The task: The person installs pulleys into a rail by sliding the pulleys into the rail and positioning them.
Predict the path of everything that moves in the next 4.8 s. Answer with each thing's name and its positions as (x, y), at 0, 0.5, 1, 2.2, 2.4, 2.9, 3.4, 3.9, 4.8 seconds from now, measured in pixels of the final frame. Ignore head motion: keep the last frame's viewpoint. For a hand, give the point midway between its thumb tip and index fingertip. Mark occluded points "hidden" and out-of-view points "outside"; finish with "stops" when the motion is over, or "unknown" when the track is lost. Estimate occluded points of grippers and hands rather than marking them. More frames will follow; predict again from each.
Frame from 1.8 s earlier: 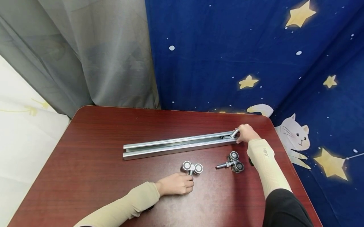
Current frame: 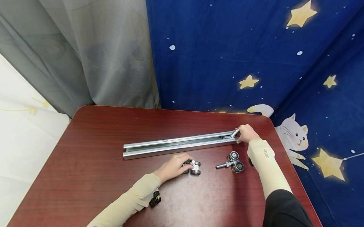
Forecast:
silver four-wheel pulley with bolt: (192, 166) (192, 167) (191, 166) (153, 174) (145, 175) (123, 172) (109, 166) (107, 159) (114, 152)
left hand: (191, 165) (191, 164) (190, 164) (147, 170) (138, 171) (114, 167) (99, 160) (97, 153) (104, 146)

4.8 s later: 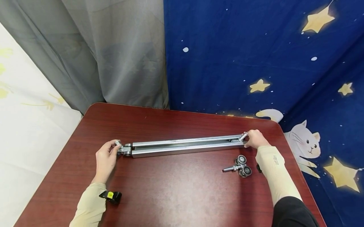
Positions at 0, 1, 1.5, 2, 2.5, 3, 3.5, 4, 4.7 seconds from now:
silver four-wheel pulley with bolt: (123, 149) (135, 146) (142, 145) stops
left hand: (115, 144) (127, 142) (136, 142) (138, 142) (137, 144) (135, 148) stops
right hand: (243, 143) (243, 143) (243, 143) (242, 143) (242, 143) (242, 143) (240, 139) (214, 129) (155, 134)

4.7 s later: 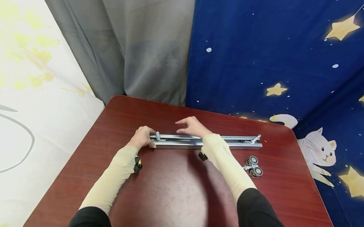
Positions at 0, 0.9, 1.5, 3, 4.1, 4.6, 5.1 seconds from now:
silver four-wheel pulley with bolt: (159, 137) (158, 137) (160, 137) (179, 138) (192, 139) (199, 139) (205, 139)
right hand: (172, 128) (151, 135) (154, 136) (175, 136) (190, 136) (197, 136) (204, 136)

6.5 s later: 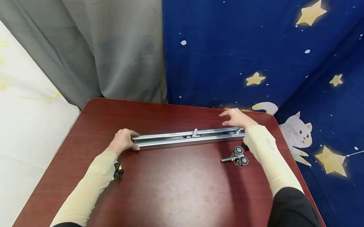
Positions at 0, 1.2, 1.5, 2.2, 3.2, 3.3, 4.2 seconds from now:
left hand: (136, 143) (136, 143) (136, 143) (140, 139) (219, 151) (222, 153) (223, 161)
right hand: (218, 121) (240, 134) stops

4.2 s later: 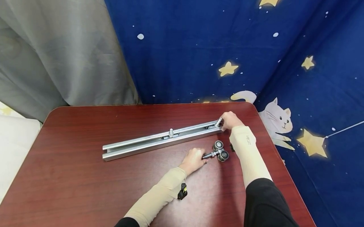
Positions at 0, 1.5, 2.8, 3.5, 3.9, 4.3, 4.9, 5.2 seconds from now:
silver four-wheel pulley with bolt: (218, 152) (193, 160) (170, 166) (180, 167) (181, 166) (180, 165) (176, 167) (172, 166)
left hand: (203, 160) (176, 166) (153, 168) (181, 160) (181, 160) (181, 160) (175, 162) (170, 162)

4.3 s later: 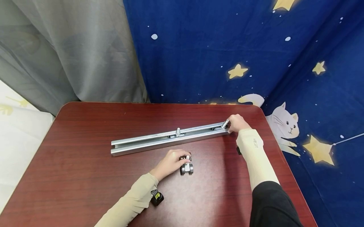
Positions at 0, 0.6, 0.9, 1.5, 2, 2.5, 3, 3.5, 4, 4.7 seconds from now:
silver four-wheel pulley with bolt: (187, 165) (182, 165) (179, 164) (175, 165) (175, 165) (174, 165) (158, 164) (134, 163) (110, 167) (94, 158)
left hand: (187, 159) (182, 160) (177, 161) (173, 163) (173, 164) (171, 163) (153, 161) (126, 161) (100, 164) (83, 154)

